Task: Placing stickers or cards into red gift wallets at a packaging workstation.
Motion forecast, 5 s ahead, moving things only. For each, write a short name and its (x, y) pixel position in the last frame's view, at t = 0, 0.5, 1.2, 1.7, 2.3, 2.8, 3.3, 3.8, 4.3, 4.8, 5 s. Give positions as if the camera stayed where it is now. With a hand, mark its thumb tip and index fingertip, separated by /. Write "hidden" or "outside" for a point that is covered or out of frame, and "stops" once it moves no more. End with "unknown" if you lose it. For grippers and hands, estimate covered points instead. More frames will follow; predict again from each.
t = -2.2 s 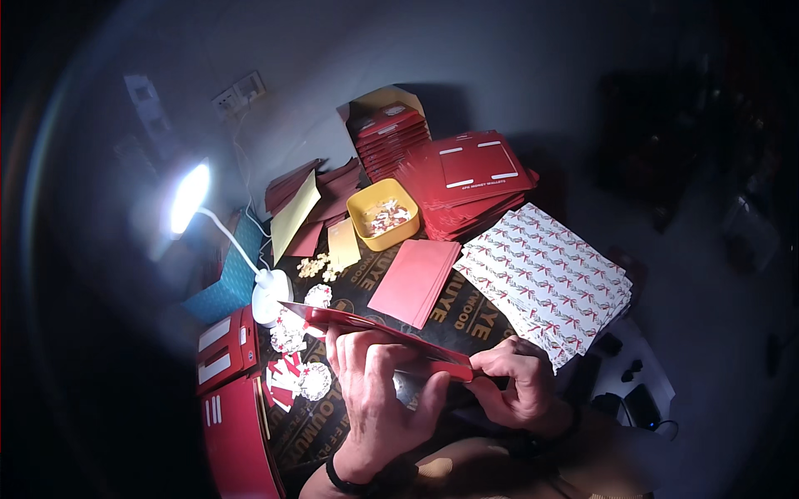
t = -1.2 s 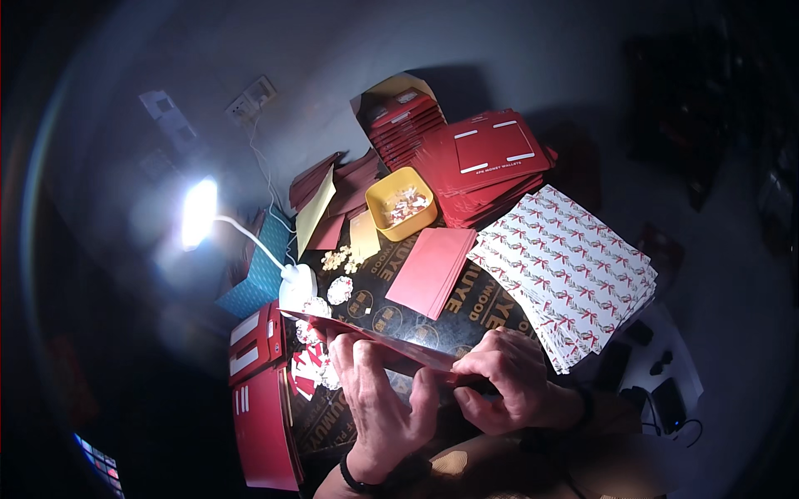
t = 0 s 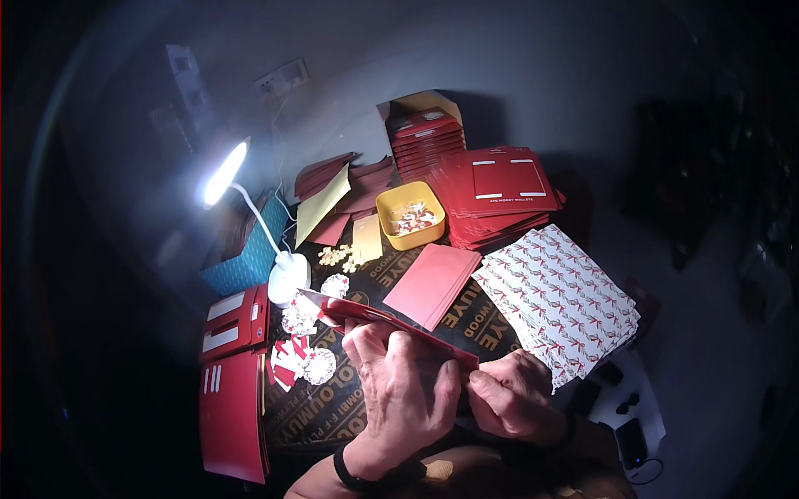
red cardboard gift wallet package: (402, 334) (398, 333) (415, 319) (425, 311) (392, 403) (381, 435) (376, 444) (366, 446) (376, 446) stops
left hand: (444, 368)/(420, 343) (333, 303)/(319, 276) (363, 301)/(379, 283) (374, 305)/(381, 283) (334, 396)/(348, 372) (342, 447)/(347, 423) (339, 456)/(343, 432) (343, 461)/(333, 438) (377, 456)/(375, 439) (386, 464)/(382, 449) (386, 463)/(380, 448)
right hand: (468, 386)/(468, 377) (481, 375)/(478, 366) (461, 324)/(450, 309) (443, 312)/(449, 291) (418, 394)/(413, 372) (402, 431)/(396, 414) (399, 441)/(396, 427) (391, 446)/(390, 432) (445, 420)/(440, 393) (447, 445)/(451, 422) (438, 445)/(439, 427)

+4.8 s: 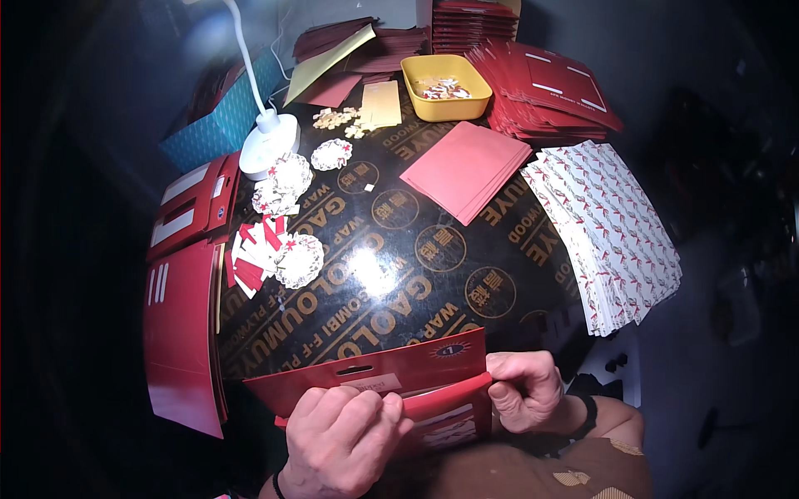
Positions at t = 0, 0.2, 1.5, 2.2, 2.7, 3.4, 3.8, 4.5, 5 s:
red cardboard gift wallet package: (397, 404) (393, 402) (384, 388) (403, 393) (388, 392) (397, 392) (404, 380) (397, 385) (399, 388)
left hand: (397, 420)/(398, 403) (396, 419)/(394, 402) (399, 408)/(396, 391) (347, 415)/(342, 372) (334, 425)/(322, 372) (351, 425)/(342, 374) (361, 410)/(364, 370) (346, 415)/(360, 374) (355, 413)/(364, 375)
right hand: (479, 392)/(492, 362) (471, 394)/(481, 370) (458, 388)/(457, 364) (483, 386)/(484, 364) (489, 375)/(494, 356) (476, 385)/(480, 358) (467, 376)/(438, 360) (425, 384)/(407, 365) (425, 391)/(415, 372)

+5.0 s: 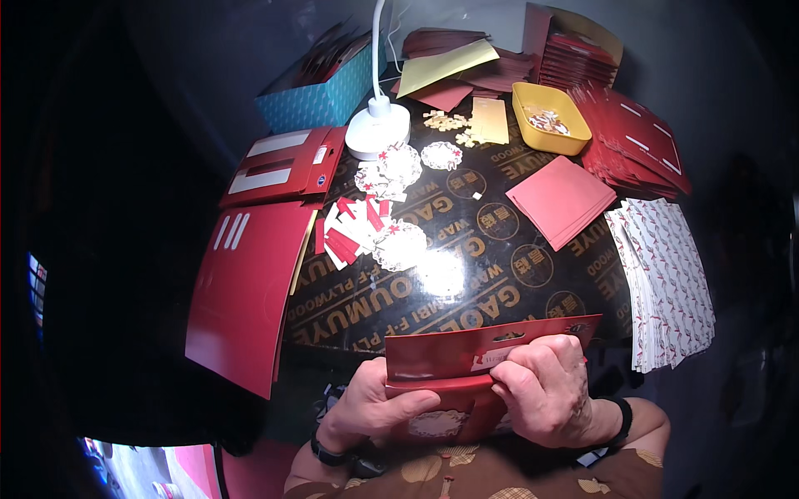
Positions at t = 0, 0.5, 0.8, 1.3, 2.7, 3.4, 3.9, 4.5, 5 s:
red cardboard gift wallet package: (479, 380) (494, 375) (471, 378) (476, 379) (478, 377) (494, 359) (513, 356) (518, 359) (519, 362)
left hand: (432, 398)/(448, 363) (445, 404)/(458, 372) (412, 393)/(426, 358) (409, 387)/(425, 346) (418, 407)/(424, 346) (459, 392)/(478, 363) (470, 406)/(483, 390) (474, 409)/(482, 399) (469, 416)/(478, 401)
right hand: (498, 388)/(500, 368) (466, 415)/(443, 374) (491, 407)/(467, 370) (578, 372)/(585, 338) (547, 380)/(566, 359) (494, 382)/(491, 353) (471, 390)/(466, 358) (467, 391)/(463, 364) (463, 389)/(462, 371)

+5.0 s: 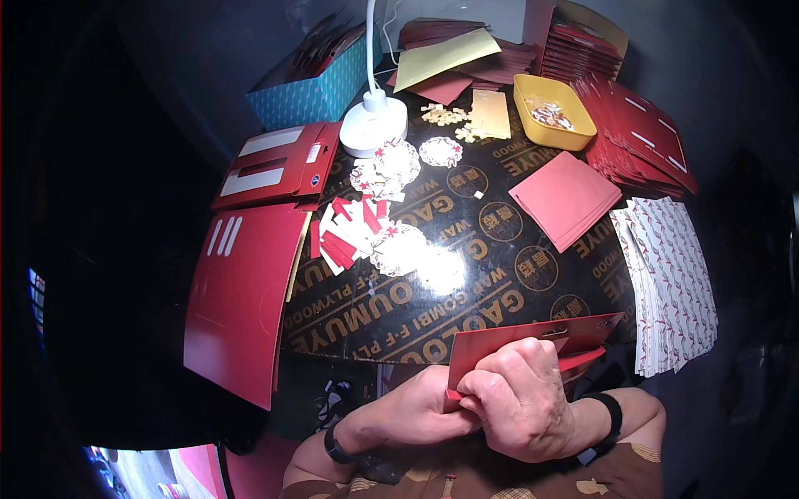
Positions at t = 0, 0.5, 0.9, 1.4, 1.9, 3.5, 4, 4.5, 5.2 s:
red cardboard gift wallet package: (524, 372) (521, 375) (527, 380) (524, 378) (526, 377) (474, 374) (485, 373) (499, 368) (487, 369)
left hand: (473, 425)/(482, 410) (452, 426)/(486, 413) (466, 426)/(493, 416) (461, 425)/(489, 418) (462, 429)/(489, 415) (361, 379)/(413, 322) (380, 378)/(424, 325) (411, 370)/(454, 328) (435, 383)/(452, 349)
right hand: (467, 399)/(467, 383) (474, 407)/(476, 385) (482, 414)/(482, 390) (475, 408)/(474, 389) (473, 404)/(475, 390) (577, 368)/(560, 344) (566, 369)/(575, 354) (525, 376)/(525, 357) (502, 381)/(497, 360)

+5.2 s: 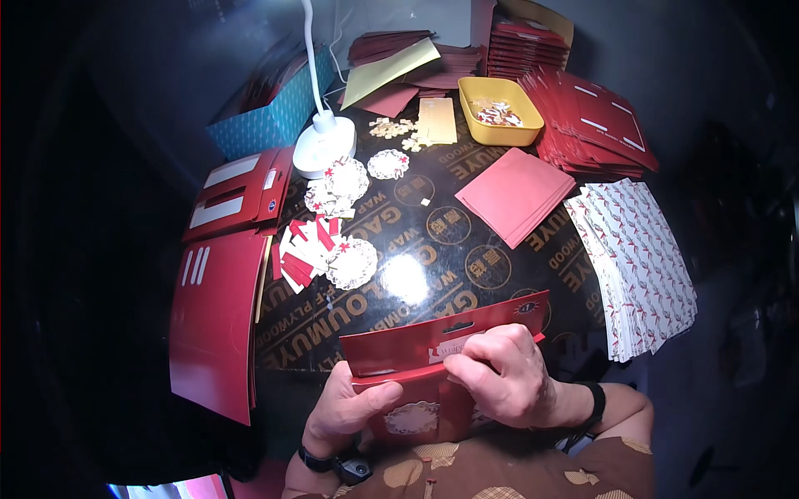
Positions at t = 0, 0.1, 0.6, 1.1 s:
left hand: (394, 388)/(410, 354) (393, 385)/(410, 352) (382, 386)/(391, 346) (402, 390)/(404, 348)
right hand: (462, 381)/(451, 361) (462, 388)/(446, 367) (501, 370)/(512, 327) (525, 370)/(514, 345)

